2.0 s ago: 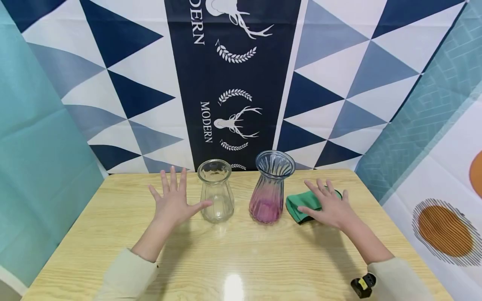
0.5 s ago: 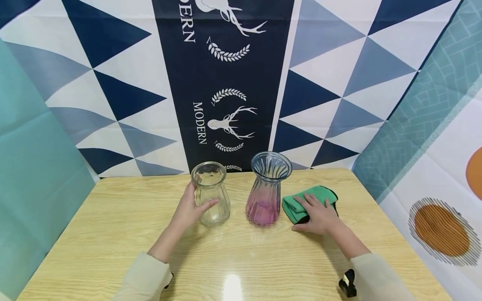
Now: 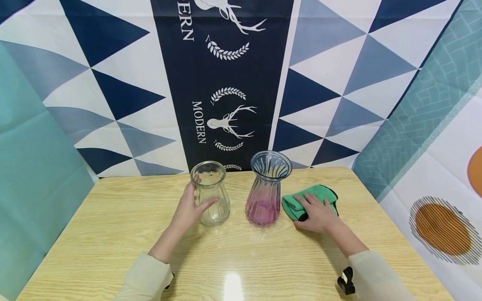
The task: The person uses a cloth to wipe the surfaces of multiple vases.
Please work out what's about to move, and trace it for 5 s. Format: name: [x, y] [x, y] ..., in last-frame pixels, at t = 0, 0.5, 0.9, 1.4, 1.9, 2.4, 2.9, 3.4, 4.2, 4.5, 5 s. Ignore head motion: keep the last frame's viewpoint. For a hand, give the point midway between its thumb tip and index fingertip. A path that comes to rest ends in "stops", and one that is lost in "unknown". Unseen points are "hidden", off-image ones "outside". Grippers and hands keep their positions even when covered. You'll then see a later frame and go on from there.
green cloth with black trim: [308, 203] [308, 203] [309, 201] [305, 198] [304, 202] [305, 207] [295, 213] [274, 218] [246, 216] [240, 212] [234, 209]
right hand: [302, 209] [308, 208] [307, 205] [307, 199] [310, 194] [318, 189] [307, 195] [282, 202] [252, 201] [245, 197] [238, 193]

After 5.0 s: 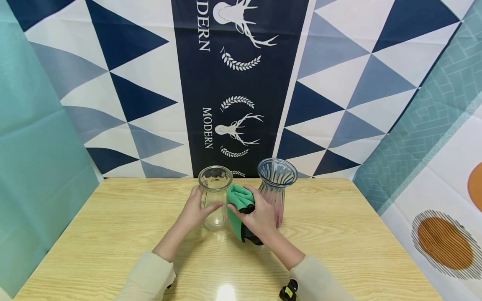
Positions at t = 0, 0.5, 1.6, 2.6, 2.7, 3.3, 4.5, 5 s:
green cloth with black trim: [240, 212] [237, 213] [236, 225] [232, 216] [233, 218] [235, 224] [236, 224] [237, 214]
right hand: [244, 196] [241, 199] [241, 213] [239, 202] [240, 206] [242, 213] [245, 213] [246, 200]

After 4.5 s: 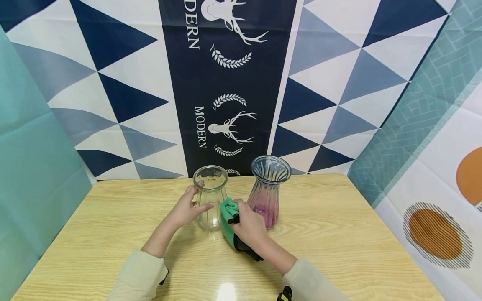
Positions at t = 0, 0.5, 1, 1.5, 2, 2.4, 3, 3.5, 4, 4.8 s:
green cloth with black trim: [231, 223] [231, 213] [231, 217] [232, 224] [232, 213] [229, 215] [231, 223] [230, 213] [232, 220] [232, 214]
right hand: [240, 211] [240, 199] [240, 204] [240, 213] [241, 200] [239, 202] [240, 212] [241, 200] [241, 209] [242, 203]

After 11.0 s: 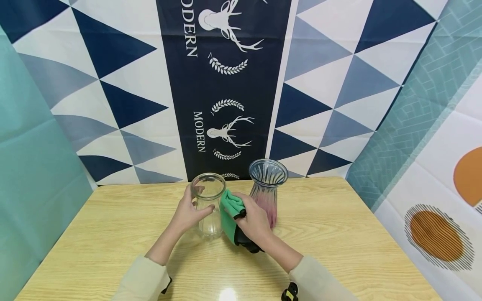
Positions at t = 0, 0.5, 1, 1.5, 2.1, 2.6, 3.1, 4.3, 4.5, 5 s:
green cloth with black trim: [232, 216] [229, 219] [232, 227] [233, 221] [230, 218] [233, 226] [233, 219] [231, 224] [231, 219] [231, 219]
right hand: [239, 203] [236, 206] [238, 215] [240, 208] [237, 204] [239, 214] [238, 206] [238, 212] [238, 206] [239, 206]

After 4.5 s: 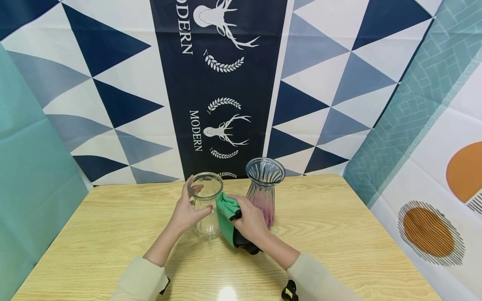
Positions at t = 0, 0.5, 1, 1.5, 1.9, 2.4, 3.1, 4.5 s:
right hand: [235, 206] [236, 205] [237, 214] [236, 204] [235, 205] [236, 215] [235, 204] [234, 204]

